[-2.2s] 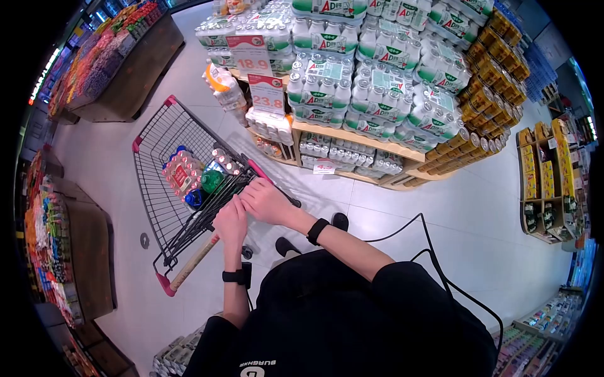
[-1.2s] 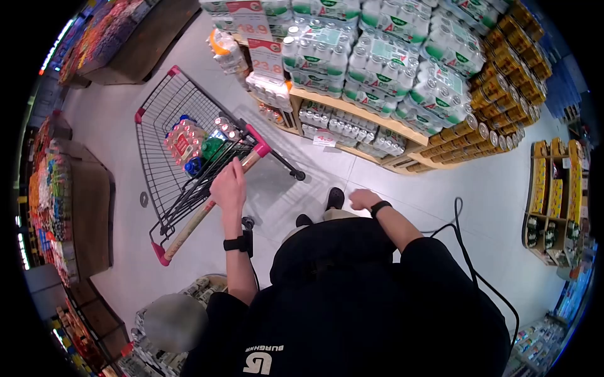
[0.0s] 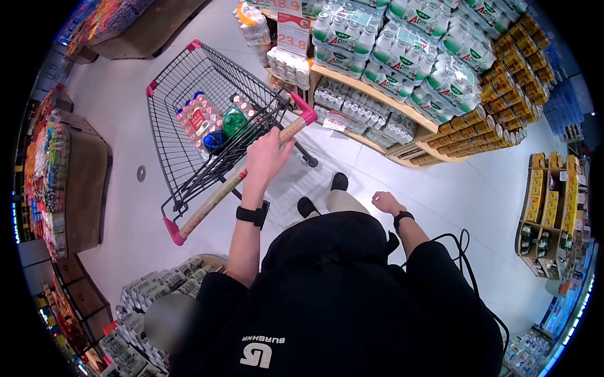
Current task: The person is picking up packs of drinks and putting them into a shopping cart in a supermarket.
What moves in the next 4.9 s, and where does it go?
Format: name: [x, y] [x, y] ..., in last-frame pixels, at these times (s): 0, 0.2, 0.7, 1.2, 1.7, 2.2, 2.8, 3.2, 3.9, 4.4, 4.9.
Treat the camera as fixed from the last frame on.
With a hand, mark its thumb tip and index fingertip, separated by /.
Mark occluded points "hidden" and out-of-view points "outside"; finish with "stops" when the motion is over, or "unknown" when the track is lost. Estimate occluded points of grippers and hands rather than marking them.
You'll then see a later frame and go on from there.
five-pack of white AD milk bottles: hidden hidden hidden hidden hidden [403, 113] [399, 122] [399, 132] [371, 146] [370, 125] [328, 125]
left hand: [292, 141]/[277, 141] [294, 143]/[279, 143] [293, 143]/[280, 141] [311, 180]/[304, 158] [379, 133]/[376, 120] [399, 112]/[397, 102] [396, 128]/[400, 121] [390, 144]/[388, 128] [366, 131]/[365, 129] [369, 118]/[353, 105] [311, 140]/[304, 122]
right hand: [373, 201]/[373, 200] [374, 201]/[374, 200] [373, 200]/[375, 196] [394, 154]/[407, 145] [413, 117]/[418, 114] [406, 116]/[413, 113] [408, 120]/[404, 118] [406, 132]/[404, 132] [393, 153]/[388, 151] [393, 133]/[382, 129] [365, 84]/[352, 83]

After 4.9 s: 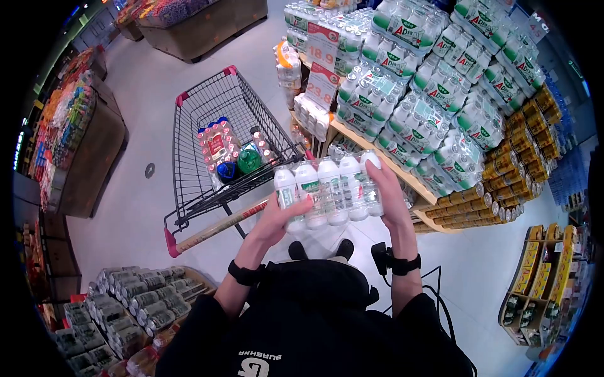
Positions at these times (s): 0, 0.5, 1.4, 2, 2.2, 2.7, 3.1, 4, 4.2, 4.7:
five-pack of white AD milk bottles: [328, 191] [314, 196] [277, 181] [285, 202] [295, 213] [319, 201] [371, 130] [428, 105] [432, 106] [384, 110]
left hand: [310, 202]/[309, 183] [294, 226]/[306, 199] [256, 163]/[302, 159] [254, 197]/[304, 196] [279, 184]/[326, 190] [293, 179]/[333, 192] [351, 135]/[347, 128] [429, 122]/[423, 108] [435, 123]/[425, 111] [386, 121]/[382, 114]
right hand: [368, 161]/[358, 157] [364, 157]/[350, 157] [279, 223]/[294, 198] [294, 236]/[290, 227] [315, 203]/[348, 161] [352, 175]/[344, 171] [409, 121]/[403, 119] [458, 99]/[452, 97] [461, 98]/[453, 95] [478, 68]/[493, 68]

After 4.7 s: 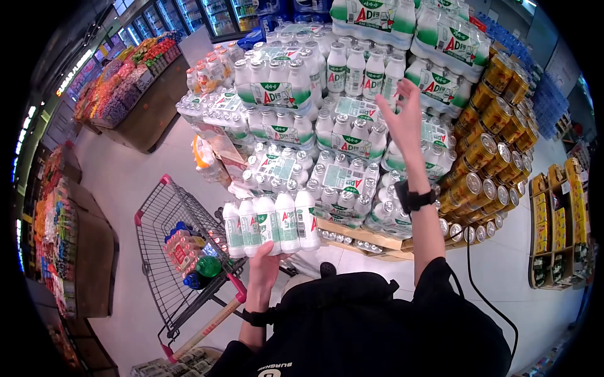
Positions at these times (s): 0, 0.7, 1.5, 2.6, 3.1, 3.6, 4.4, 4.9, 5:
five-pack of white AD milk bottles: [270, 224] [263, 245] [267, 242] [204, 298] [197, 308] [195, 304] [158, 317] [160, 323] [164, 320]
left hand: [269, 243]/[273, 224] [262, 263]/[261, 244] [269, 261]/[268, 242] [186, 292]/[193, 281] [188, 308]/[192, 293] [192, 312]/[192, 290] [157, 312]/[150, 304] [162, 314]/[155, 302] [175, 321]/[166, 303]
right hand: [378, 96]/[403, 80] [365, 76]/[357, 46] [352, 70]/[358, 49] [190, 290]/[197, 278] [181, 306]/[191, 285] [184, 299]/[194, 280] [167, 329]/[159, 328] [167, 328]/[155, 324] [170, 325]/[152, 314]

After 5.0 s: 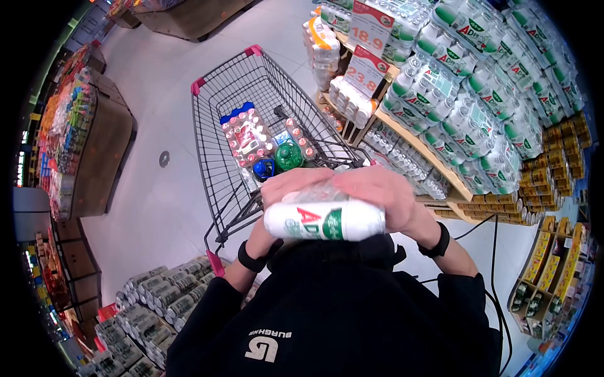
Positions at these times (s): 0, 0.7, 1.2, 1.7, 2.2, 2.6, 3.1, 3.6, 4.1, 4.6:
shopping cart with pink corners: [258, 146] [258, 146] [263, 144] [265, 148] [263, 158] [271, 159] [282, 168] [296, 176] [304, 181] [312, 186]
five-pack of white AD milk bottles: [326, 205] [285, 181] [234, 207] [264, 265] [284, 326] [286, 328] [291, 322] [289, 308] [275, 306] [225, 310]
left hand: [330, 209]/[327, 176] [293, 197]/[277, 166] [231, 217]/[221, 197] [259, 276]/[258, 253] [283, 334]/[279, 317] [287, 338]/[277, 320] [294, 331]/[280, 315] [288, 319]/[278, 299] [277, 316]/[264, 296] [228, 319]/[222, 302]
right hand: [343, 214]/[344, 187] [341, 178]/[337, 172] [303, 241]/[320, 226] [304, 244]/[322, 228] [312, 245]/[328, 233] [331, 238]/[346, 232] [369, 234]/[376, 233] [397, 230]/[401, 232] [405, 224]/[413, 228] [413, 213]/[421, 217]

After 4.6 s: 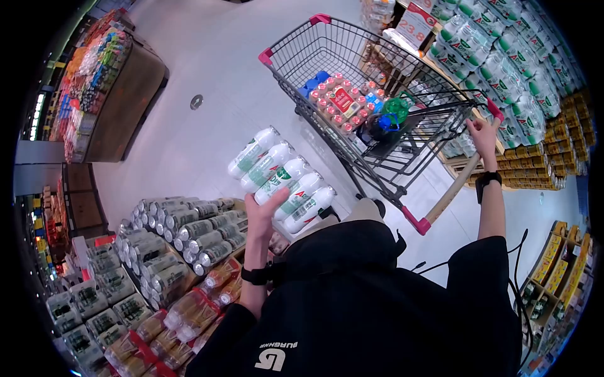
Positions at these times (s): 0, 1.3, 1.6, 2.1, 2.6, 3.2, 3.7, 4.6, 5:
shopping cart with pink corners: [363, 113] [362, 112] [357, 102] [357, 102] [357, 102] [357, 102] [357, 102] [366, 105] [367, 104]
five-pack of white AD milk bottles: [281, 180] [329, 60] [342, 50] [360, 46] [364, 66] [345, 87] [349, 85] [354, 65] [354, 65]
left hand: [285, 190]/[278, 173] [332, 62]/[329, 59] [343, 53]/[343, 49] [358, 49]/[363, 47] [361, 47]/[359, 57] [341, 79]/[341, 83] [340, 78]/[340, 81] [281, 54]/[276, 57] [282, 50]/[276, 56]
right hand: [468, 120]/[472, 128] [470, 119]/[473, 126] [458, 93]/[461, 94] [355, 61]/[361, 60] [368, 74]/[371, 65] [356, 91]/[354, 88] [363, 84]/[363, 81] [470, 156]/[471, 173] [472, 157]/[473, 174]

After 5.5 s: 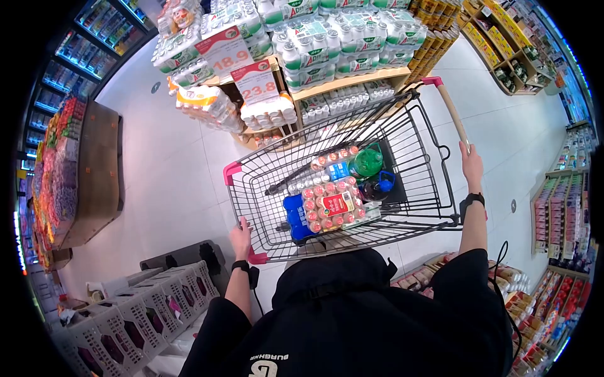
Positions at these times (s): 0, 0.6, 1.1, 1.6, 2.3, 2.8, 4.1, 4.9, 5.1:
shopping cart with pink corners: [347, 186] [344, 179] [346, 180] [350, 179] [352, 170] [358, 173] [368, 185] [354, 197] [352, 199]
left hand: [242, 217]/[247, 223] [241, 195]/[243, 199] [245, 173]/[247, 176] [253, 148]/[254, 153] [266, 129]/[260, 120] [266, 125]/[264, 117] [310, 220]/[328, 210] [311, 220]/[309, 185] [310, 219]/[310, 185]
right hand: [462, 143]/[468, 149] [472, 159]/[478, 168] [478, 182]/[483, 193] [481, 205]/[485, 218] [475, 239]/[481, 254] [463, 267]/[464, 283] [392, 309]/[380, 320] [357, 318]/[379, 327] [353, 316]/[370, 318]

